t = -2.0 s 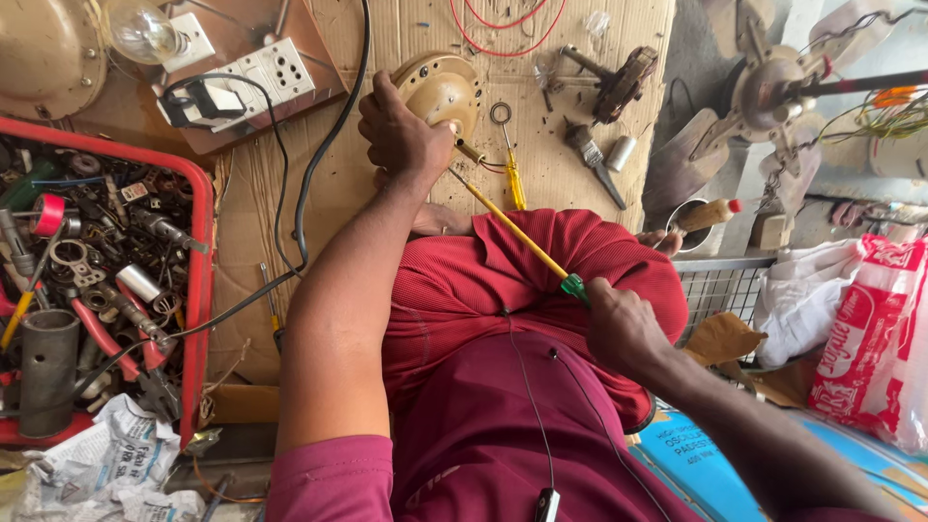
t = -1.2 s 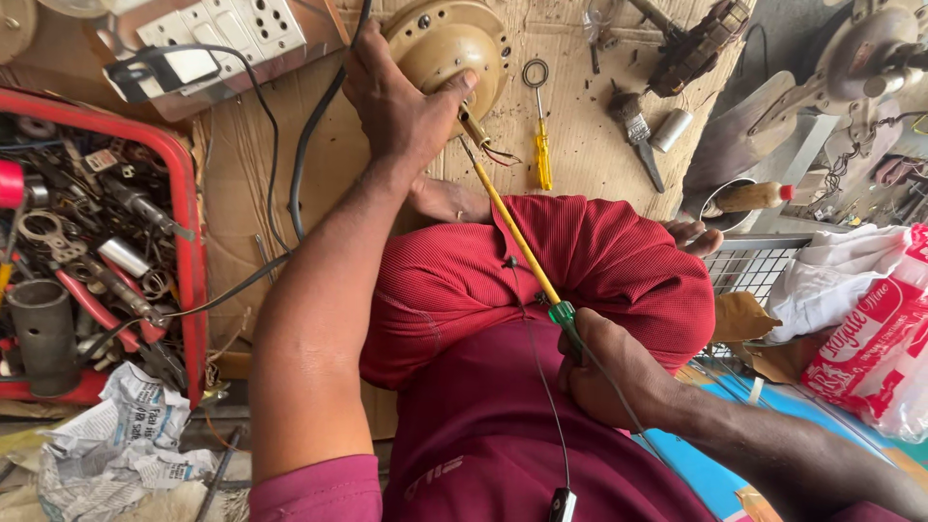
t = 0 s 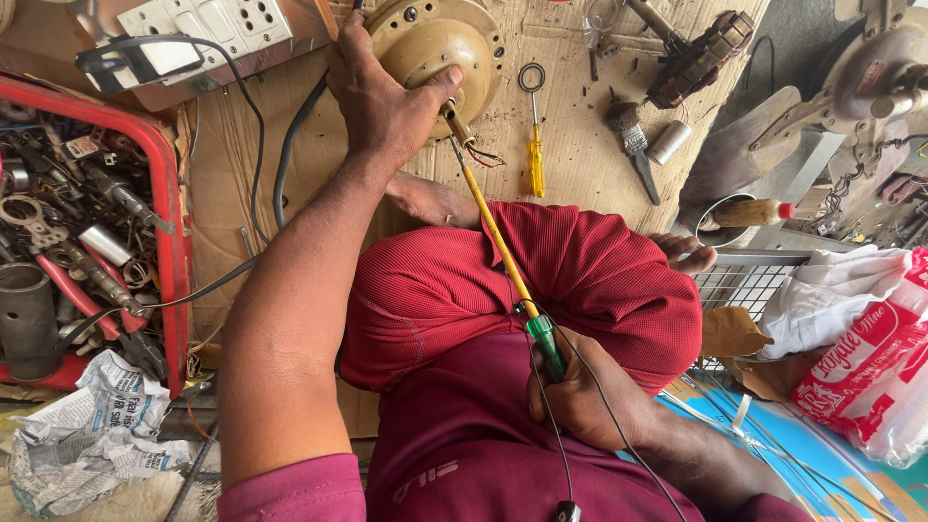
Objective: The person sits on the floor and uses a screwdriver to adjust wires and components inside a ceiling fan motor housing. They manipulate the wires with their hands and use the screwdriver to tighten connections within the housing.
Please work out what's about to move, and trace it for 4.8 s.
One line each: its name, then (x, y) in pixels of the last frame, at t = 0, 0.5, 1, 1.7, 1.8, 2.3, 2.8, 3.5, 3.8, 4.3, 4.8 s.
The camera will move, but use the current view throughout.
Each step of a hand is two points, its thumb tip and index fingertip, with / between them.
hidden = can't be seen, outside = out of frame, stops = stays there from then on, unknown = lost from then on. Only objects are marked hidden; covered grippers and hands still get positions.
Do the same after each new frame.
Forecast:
tan fan motor housing with wires: (435, 64) (435, 57) (456, 31) (443, 26) (445, 27) (436, 18) (443, 28) (447, 28) (449, 30) (452, 31) (447, 40)
long yellow screwdriver with green handle: (509, 262) (506, 261) (546, 235) (624, 204) (631, 204) (574, 211) (553, 211) (554, 207) (559, 211) (560, 220) (551, 214)
left hand: (455, 75)/(358, 8) (452, 72)/(356, 2) (479, 56)/outside outside/(399, 9) (477, 5)/(391, 6) (467, 42)/(343, 12) (476, 66)/(350, 23) (480, 67)/(364, 18) (480, 69)/(366, 20) (481, 73)/(367, 25) (484, 75)/(366, 30)
right hand: (542, 399)/(542, 368) (537, 395)/(535, 365) (580, 305)/(583, 307) (617, 319)/(619, 301) (620, 316)/(622, 294) (612, 294)/(620, 260) (589, 291)/(598, 259) (587, 285)/(594, 255) (591, 281)/(599, 252) (590, 276)/(589, 255) (591, 244)/(573, 264)

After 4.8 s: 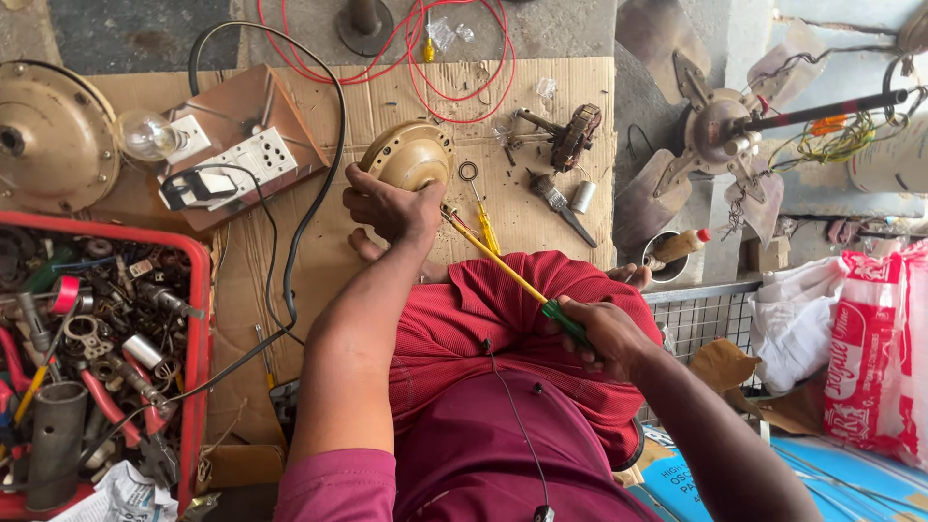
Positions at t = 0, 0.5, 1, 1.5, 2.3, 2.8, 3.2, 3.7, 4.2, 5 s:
long yellow screwdriver with green handle: (521, 283) (521, 282) (520, 274) (523, 272) (526, 281) (515, 284) (505, 292) (493, 292) (513, 290) (518, 284)
right hand: (560, 299)/(553, 324) (552, 309)/(551, 322) (556, 315)/(566, 308) (563, 315)/(574, 294) (565, 307)/(558, 311) (562, 344)/(557, 320) (564, 365)/(565, 357) (546, 394)/(527, 364) (560, 361)/(541, 330) (560, 341)/(558, 317)

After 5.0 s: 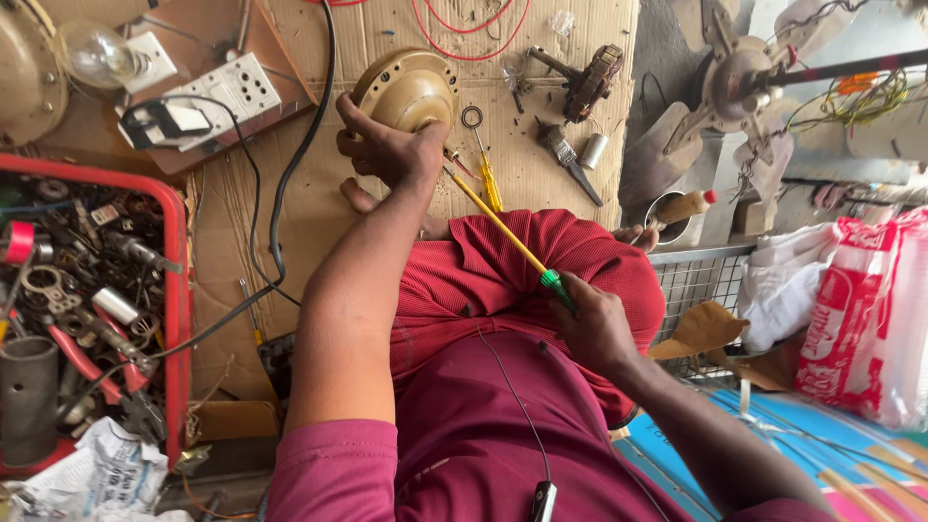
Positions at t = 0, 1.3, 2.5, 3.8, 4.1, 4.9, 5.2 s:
tan fan motor housing with wires: (407, 96) (410, 110) (404, 108) (395, 108) (395, 110) (378, 103) (400, 131)
long yellow screwdriver with green handle: (516, 242) (495, 262) (491, 262) (489, 257) (489, 254) (487, 233) (563, 217)
left hand: (439, 127)/(337, 99) (432, 146)/(339, 92) (427, 144)/(331, 95) (419, 139)/(317, 109) (415, 135)/(315, 108) (413, 108)/(337, 104) (410, 109)/(359, 154)
right hand: (557, 301)/(556, 277) (535, 361)/(534, 343) (537, 367)/(522, 337) (534, 370)/(520, 326) (535, 368)/(523, 324) (538, 327)/(529, 312) (596, 284)/(598, 280)

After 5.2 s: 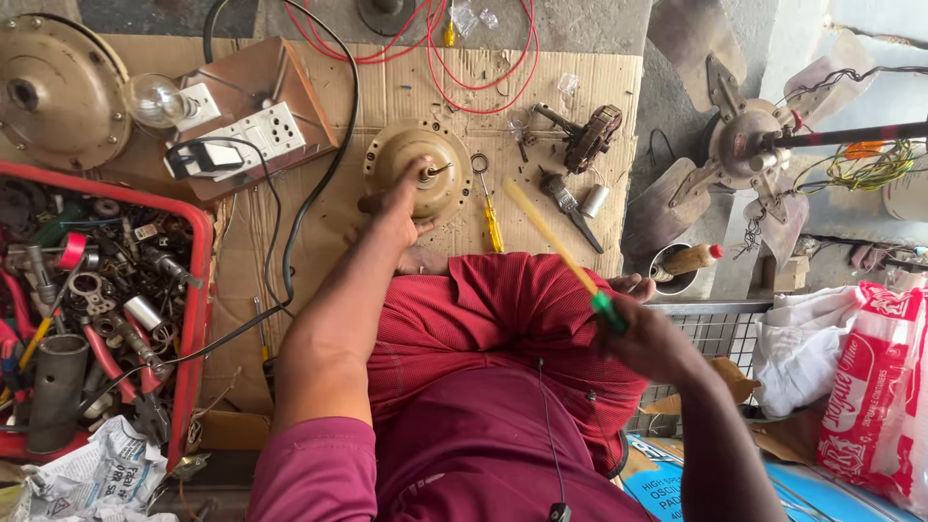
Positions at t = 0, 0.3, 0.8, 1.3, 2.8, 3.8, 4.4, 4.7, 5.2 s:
tan fan motor housing with wires: (418, 171) (420, 170) (420, 182) (491, 213) (429, 172) (428, 171) (437, 174) (473, 197) (503, 217)
long yellow screwdriver with green handle: (568, 261) (540, 151) (518, 157) stops
left hand: (425, 152)/(379, 190) (416, 176)/(388, 185) (477, 160)/(453, 157) (513, 259)/(507, 256) (464, 187)/(454, 173) (461, 190)/(449, 173) (468, 195)/(457, 175) (483, 210)/(459, 193) (454, 202)/(446, 178)
right hand: (596, 330)/(599, 326) (556, 235)/(567, 221) (504, 215)/(498, 217) (409, 202)/(419, 205) (603, 311)/(599, 299) (608, 309)/(603, 299) (582, 254)/(569, 248) (536, 182)/(478, 186) (550, 190)/(496, 175)

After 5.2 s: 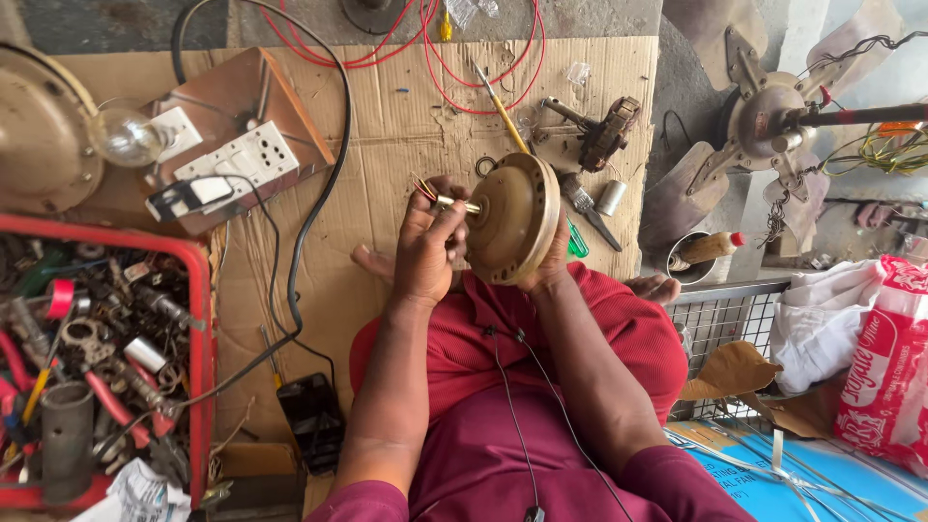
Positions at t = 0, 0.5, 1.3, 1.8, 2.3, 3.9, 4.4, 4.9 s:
tan fan motor housing with wires: (513, 219) (563, 273) outside outside outside hidden outside outside
large black plastic spool: outside outside outside outside outside outside (444, 175) (440, 226)
left hand: (462, 210)/(451, 183) (468, 186)/(448, 177) (603, 224)/(531, 287) outside (298, 506)/outside unknown
right hand: (562, 187)/(502, 173) (596, 183)/(523, 158) (554, 337)/(517, 245) (505, 245)/(464, 306) (540, 233)/(500, 286) outside (501, 172)/(494, 149) (486, 190)/(491, 162)

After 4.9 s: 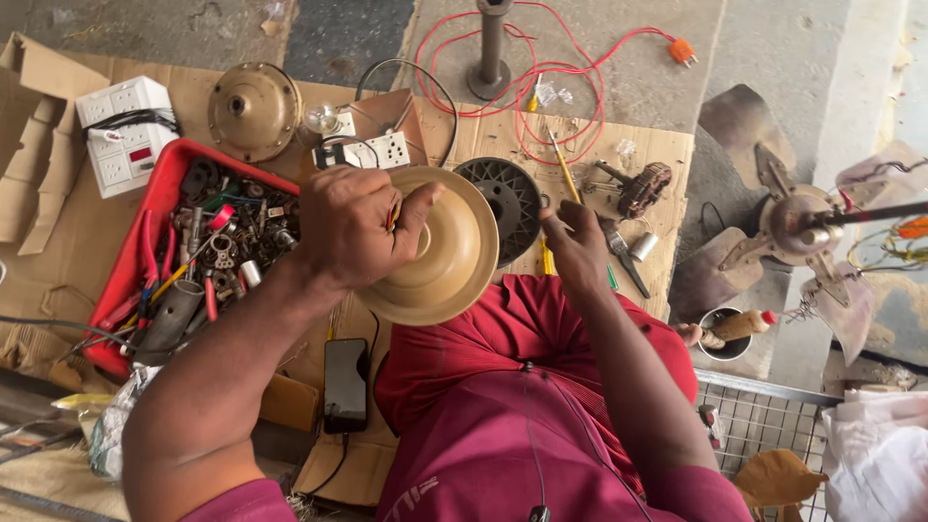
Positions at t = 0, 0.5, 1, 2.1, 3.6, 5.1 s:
tan fan motor housing with wires: (423, 246) (483, 215) (494, 203) (495, 194) (461, 145) (496, 201)
small yellow screwdriver: (548, 257) hidden hidden hidden hidden (593, 234)
left hand: (439, 191)/(381, 229) (482, 145)/(440, 177) (506, 158)/(477, 179) (531, 232)/(491, 171) (520, 326)/(526, 314) (490, 210)/(501, 170)
right hand: (539, 215)/(548, 204) (556, 208)/(513, 201) (535, 221)/(522, 222) (554, 229)/(538, 235) (546, 259)/(568, 256) (577, 232)/(588, 235)

